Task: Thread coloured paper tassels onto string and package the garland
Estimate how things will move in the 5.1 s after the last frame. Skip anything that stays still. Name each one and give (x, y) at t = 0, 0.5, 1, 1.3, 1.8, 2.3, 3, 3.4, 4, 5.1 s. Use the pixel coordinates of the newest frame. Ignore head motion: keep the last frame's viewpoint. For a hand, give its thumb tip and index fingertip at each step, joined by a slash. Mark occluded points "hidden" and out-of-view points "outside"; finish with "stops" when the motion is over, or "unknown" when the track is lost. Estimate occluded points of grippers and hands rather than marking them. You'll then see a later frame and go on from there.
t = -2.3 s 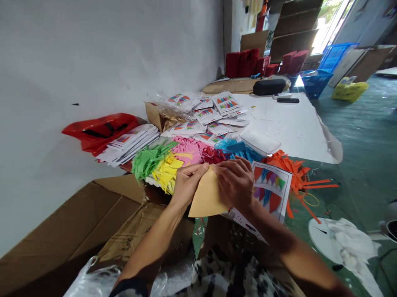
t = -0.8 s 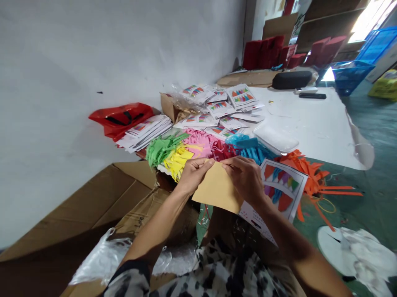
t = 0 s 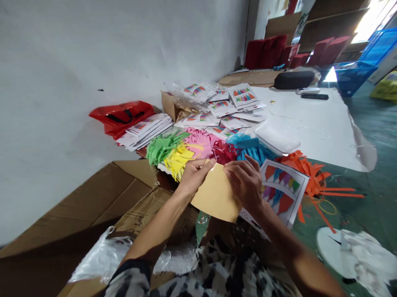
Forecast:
tan sticker sheet: (216, 194) (216, 189) (215, 188) (207, 162) stops
printed garland package: (279, 198) (279, 198) (279, 198) (279, 198) (274, 196) (298, 240) outside outside (280, 288) (281, 287)
left hand: (218, 161)/(211, 175) (220, 159)/(208, 174) (220, 156)/(208, 171) (204, 138)/(201, 138) (282, 172)/(279, 157) (295, 216)/(295, 199) (307, 290)/(303, 271) (304, 280)/(315, 269) (295, 262)/(310, 256) (297, 257)/(308, 243)
right hand: (228, 170)/(222, 172) (228, 166)/(222, 161) (228, 168)/(223, 170) (257, 176)/(254, 176) (311, 186)/(305, 187) (344, 221)/(338, 218) (337, 279)/(339, 276) (339, 280)/(340, 275) (312, 275)/(316, 277) (305, 262)/(309, 253)

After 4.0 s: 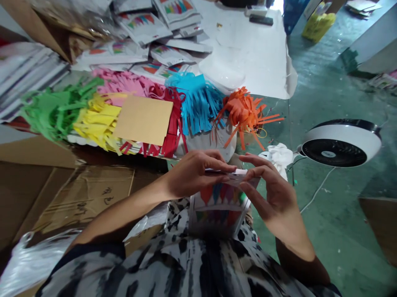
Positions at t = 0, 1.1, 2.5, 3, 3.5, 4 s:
printed garland package: (217, 204) (219, 203) outside outside stops
left hand: (231, 180)/(241, 171) (232, 176)/(241, 162) outside (79, 111)/(87, 115) (164, 164)/(169, 161) (223, 111)/(224, 115)
right hand: (242, 183)/(244, 184) (239, 177)/(240, 170) (235, 149)/(236, 143) (212, 164)/(209, 164) (247, 104)/(247, 103) (250, 120)/(245, 118)

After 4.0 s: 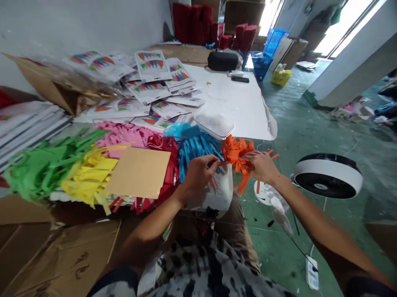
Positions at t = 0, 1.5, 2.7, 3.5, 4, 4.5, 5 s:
orange fringed tassel sheet: (241, 157) (242, 157) (287, 191) (228, 206) (230, 206) (239, 214) (262, 140)
left hand: (220, 162)/(221, 165) (229, 137)/(231, 137) (297, 159)/(286, 158) (212, 215)/(216, 200) (224, 224)/(234, 212) (218, 213)/(236, 211) (232, 139)/(242, 117)
right hand: (245, 163)/(240, 160) (251, 143)/(245, 145) (353, 174)/(286, 148) (245, 201)/(246, 183) (244, 215)/(240, 197) (259, 221)/(247, 209) (311, 148)/(279, 131)

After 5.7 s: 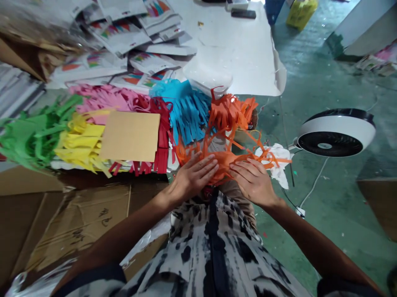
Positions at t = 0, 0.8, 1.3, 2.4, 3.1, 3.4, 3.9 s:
left hand: (207, 177)/(220, 170) (200, 183)/(214, 171) (201, 185)/(212, 174) (203, 162)/(199, 168) (211, 172)/(225, 171) (205, 176)/(220, 171) (220, 190)/(227, 174)
right hand: (237, 181)/(223, 174) (272, 166)/(262, 153) (233, 180)/(226, 171) (231, 164)/(236, 172) (285, 168)/(279, 156) (224, 189)/(221, 167) (229, 185)/(224, 169)

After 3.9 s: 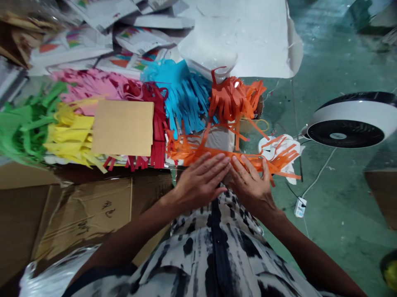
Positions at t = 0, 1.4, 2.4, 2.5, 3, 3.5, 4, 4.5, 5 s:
orange fringed tassel sheet: (228, 157) (223, 163) (231, 165) (231, 164) (226, 161) stops
left hand: (221, 186)/(229, 169) (210, 158)/(202, 163) (220, 169)/(227, 167) (221, 166)/(225, 166) (215, 159)/(210, 160) (219, 158)/(224, 155) (206, 163)/(215, 161) (220, 161)/(220, 160) (217, 156)/(212, 155)
right hand: (231, 180)/(226, 164) (238, 165)/(244, 170) (243, 175)/(237, 169) (239, 172)/(236, 168) (238, 162)/(240, 166) (239, 164)/(233, 161) (248, 172)/(238, 166) (235, 163)/(235, 164) (236, 161)/(239, 164)

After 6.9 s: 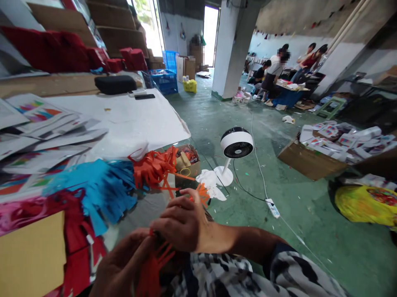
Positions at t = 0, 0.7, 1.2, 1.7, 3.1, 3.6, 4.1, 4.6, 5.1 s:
orange fringed tassel sheet: (156, 256) (141, 245) (153, 247) (142, 245) (118, 235) (137, 238) (150, 228) (158, 229) (168, 209)
left hand: (161, 245)/(155, 241) (118, 216)/(121, 223) (162, 225)/(162, 228) (148, 216)/(149, 217) (117, 212)/(113, 214) (137, 211)/(134, 212) (150, 212)/(136, 212) (159, 207)/(151, 208) (171, 211)/(176, 211)
right hand: (158, 229)/(154, 229) (153, 232)/(150, 237) (159, 222)/(158, 219) (143, 213)/(146, 218) (103, 215)/(107, 213) (119, 215)/(130, 212) (139, 211)/(144, 209) (157, 210)/(154, 199) (172, 202)/(177, 203)

